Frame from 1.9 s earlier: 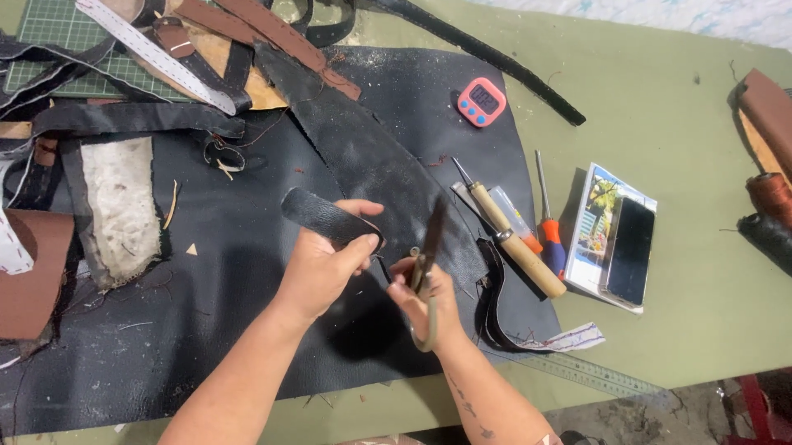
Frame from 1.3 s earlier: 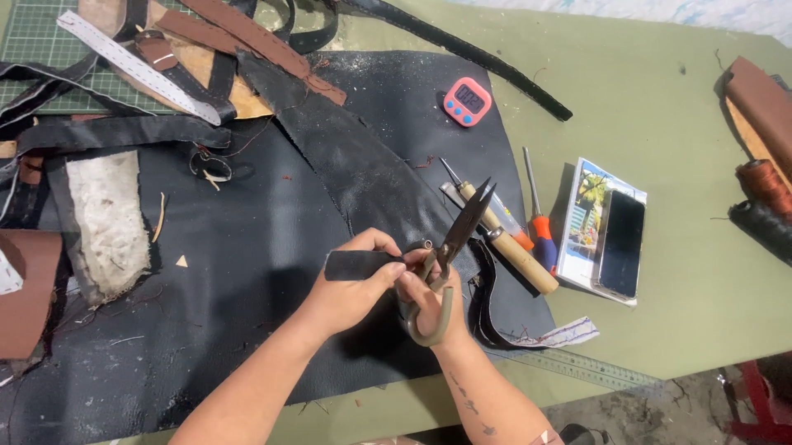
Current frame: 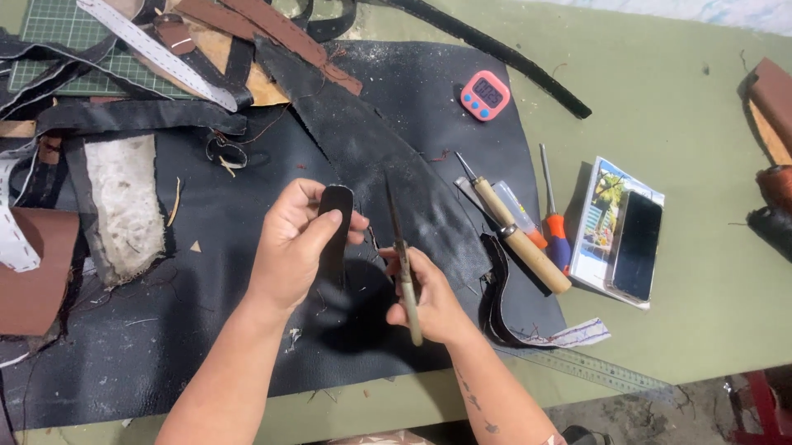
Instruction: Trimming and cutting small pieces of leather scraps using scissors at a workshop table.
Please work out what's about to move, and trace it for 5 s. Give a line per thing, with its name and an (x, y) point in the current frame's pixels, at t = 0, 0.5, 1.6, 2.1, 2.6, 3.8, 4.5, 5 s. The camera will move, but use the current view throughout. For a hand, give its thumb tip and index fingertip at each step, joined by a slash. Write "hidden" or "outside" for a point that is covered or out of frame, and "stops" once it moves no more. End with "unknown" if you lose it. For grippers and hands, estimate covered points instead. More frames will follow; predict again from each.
large metal scissors: (402, 257) (395, 271) (394, 278) (414, 259) (421, 256) (460, 252) (449, 251) (428, 250)
small rounded black leather strip: (334, 229) (327, 224) (351, 262) (345, 245) (367, 249) (394, 240) (391, 267) (349, 239)
left hand: (341, 214)/(342, 203) (339, 217)/(337, 222) (361, 226)/(361, 233) (348, 203)/(348, 205) (355, 208)/(348, 210) (401, 253)/(409, 243) (387, 274)/(385, 261) (354, 221)/(357, 211)
right hand: (385, 321)/(382, 260) (435, 344)/(368, 285) (428, 340)/(388, 313) (405, 285)/(389, 291) (384, 289)/(385, 278) (415, 266)/(415, 264) (410, 268)/(409, 264) (382, 302)/(401, 249)

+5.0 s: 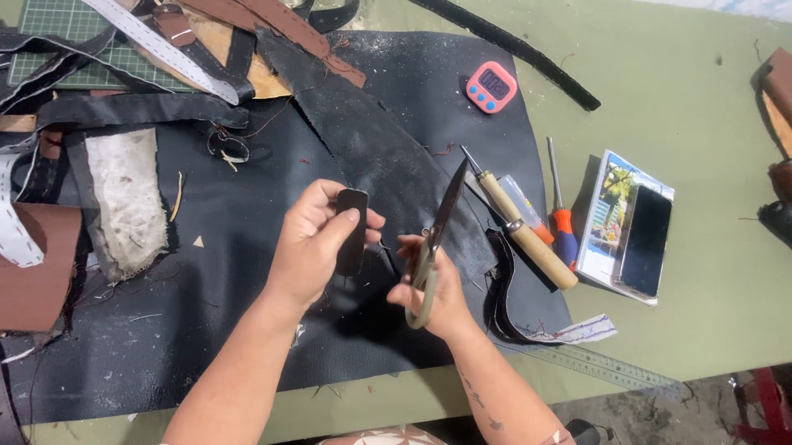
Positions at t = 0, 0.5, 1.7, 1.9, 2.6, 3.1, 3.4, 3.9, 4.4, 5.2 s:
large metal scissors: (432, 242) (403, 245) (390, 229) (400, 232) stops
small rounded black leather strip: (351, 231) (311, 211) (317, 221) (315, 236) (328, 244) (340, 250) stops
left hand: (356, 212)/(360, 203) (306, 185)/(312, 173) (331, 249)/(334, 231) (343, 266)/(344, 243) (331, 237)/(322, 199) (333, 245)/(338, 237) (333, 243)/(342, 231) (340, 249)/(344, 233) (342, 248)/(343, 237) (332, 239)/(329, 236)
right hand: (385, 295)/(404, 242) (377, 283)/(406, 253) (378, 248)/(375, 212) (349, 256)/(335, 232) (339, 264)/(332, 256) (346, 254)/(354, 266) (345, 254)/(358, 267) (347, 255)/(364, 264) (346, 255)/(361, 263) (341, 258)/(350, 243)

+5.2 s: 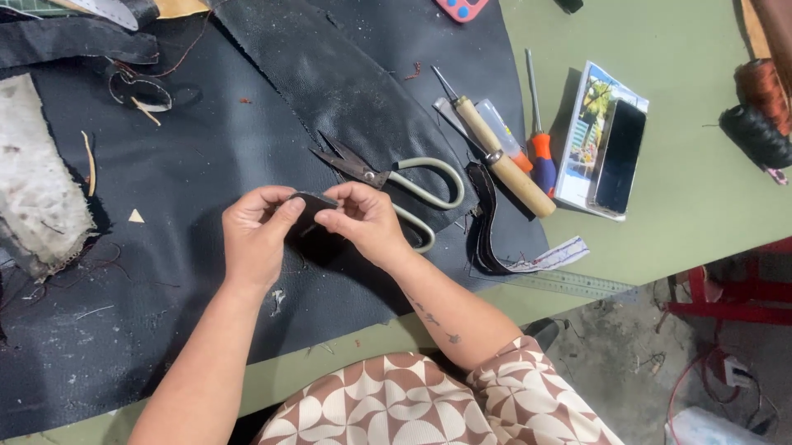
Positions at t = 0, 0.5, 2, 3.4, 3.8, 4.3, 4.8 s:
large metal scissors: (375, 179) (375, 179) (375, 179) (366, 194) (355, 213) (349, 224) (387, 159)
small rounded black leather strip: (311, 210) (331, 204) (338, 202) (134, 218) stops
black leather piece with whitish backing: (35, 179) (35, 179) (35, 179) (9, 170) (16, 165) (29, 167) (243, 125)
left hand: (300, 198)/(297, 195) (317, 211)/(312, 209) (320, 213)/(320, 205) (42, 242)/(3, 239) (38, 214)/outside (22, 226)/(2, 221) (253, 168)/(273, 169)
right hand: (314, 218)/(322, 200) (338, 196)/(342, 199) (343, 206)/(342, 197) (393, 241)/(407, 200) (382, 260)/(398, 218) (364, 264)/(353, 245) (353, 187)/(356, 170)

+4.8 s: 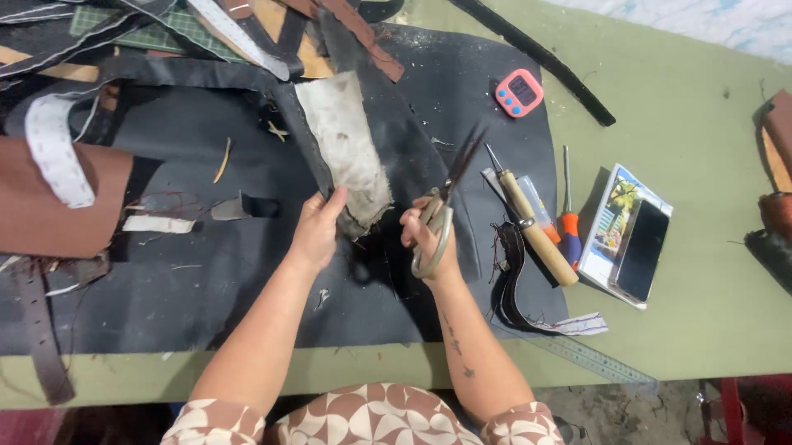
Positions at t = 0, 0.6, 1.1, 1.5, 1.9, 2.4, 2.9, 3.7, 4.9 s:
large metal scissors: (442, 200) (384, 230) (443, 206) (446, 205) (455, 205) (441, 207) (389, 231) (383, 238) (378, 241)
black leather piece with whitish backing: (340, 153) (290, 143) (354, 172) (366, 221) (375, 197) (341, 173) (227, 130) (267, 143) (257, 138)
left hand: (342, 182)/(354, 187) (297, 158)/(309, 149) (391, 223)/(390, 206) (346, 184)/(330, 162) (331, 188)/(298, 152) (357, 206)/(354, 191) (273, 169)/(262, 148) (303, 184)/(297, 161) (296, 181)/(289, 159)
right hand: (412, 214)/(414, 204) (392, 277)/(372, 253) (399, 213)/(406, 212) (440, 218)/(414, 214) (422, 222)/(428, 211) (412, 228)/(411, 219) (405, 294)/(378, 244) (403, 299)/(373, 249) (379, 268)/(381, 277)

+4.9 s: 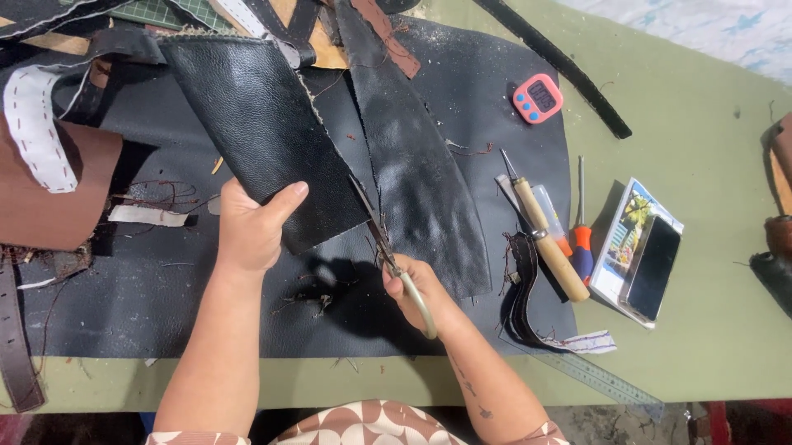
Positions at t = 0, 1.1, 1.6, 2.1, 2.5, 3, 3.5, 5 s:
black leather piece with whitish backing: (264, 133) (302, 148) (311, 152) (307, 151) (309, 152) (304, 152) (321, 163) (327, 170)
left hand: (304, 183)/(298, 158) (329, 191)/(323, 172) (335, 197)/(332, 175) (335, 198)/(330, 175) (335, 198)/(330, 174) (332, 197)/(323, 170) (342, 202)/(339, 179) (353, 210)/(348, 184)
right hand: (388, 282)/(387, 290) (409, 303)/(368, 257) (425, 317)/(377, 273) (411, 305)/(381, 285) (394, 285)/(378, 276) (374, 292)/(369, 259) (400, 313)/(369, 259) (395, 279)/(385, 283)

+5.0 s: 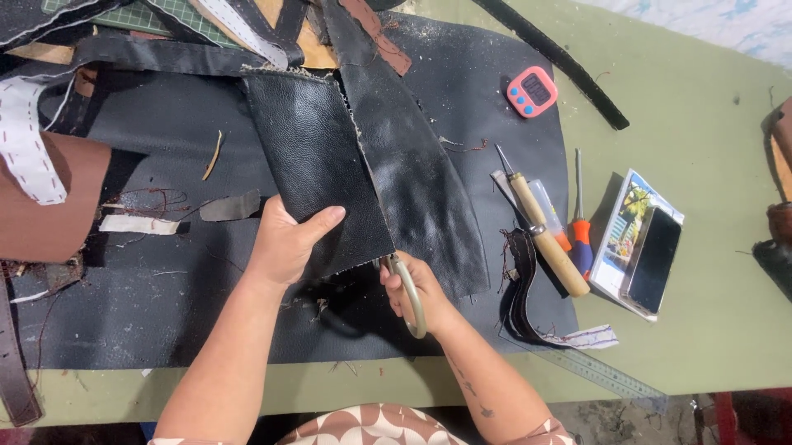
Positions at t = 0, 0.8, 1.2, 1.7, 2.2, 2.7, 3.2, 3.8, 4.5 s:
large metal scissors: (392, 256) (393, 226) (394, 229) (394, 229) (394, 229) (391, 228) (415, 259) (420, 277) (415, 248)
black leather piece with whitish backing: (318, 171) (337, 169) (340, 170) (342, 168) (340, 169) (338, 168) (360, 203) (369, 233) (372, 249)
left hand: (346, 211)/(340, 185) (335, 188)/(328, 171) (339, 188)/(331, 173) (339, 194)/(333, 175) (341, 190)/(334, 175) (332, 186)/(331, 170) (362, 225)/(357, 202) (375, 252)/(368, 222) (236, 270)/(244, 231)
right hand: (391, 280)/(382, 283) (405, 258)/(421, 242) (539, 116)/(575, 90) (524, 105)/(538, 84) (496, 154)/(522, 130) (394, 271)/(414, 244) (420, 307)/(400, 255) (424, 316)/(396, 274) (437, 295)/(456, 260)

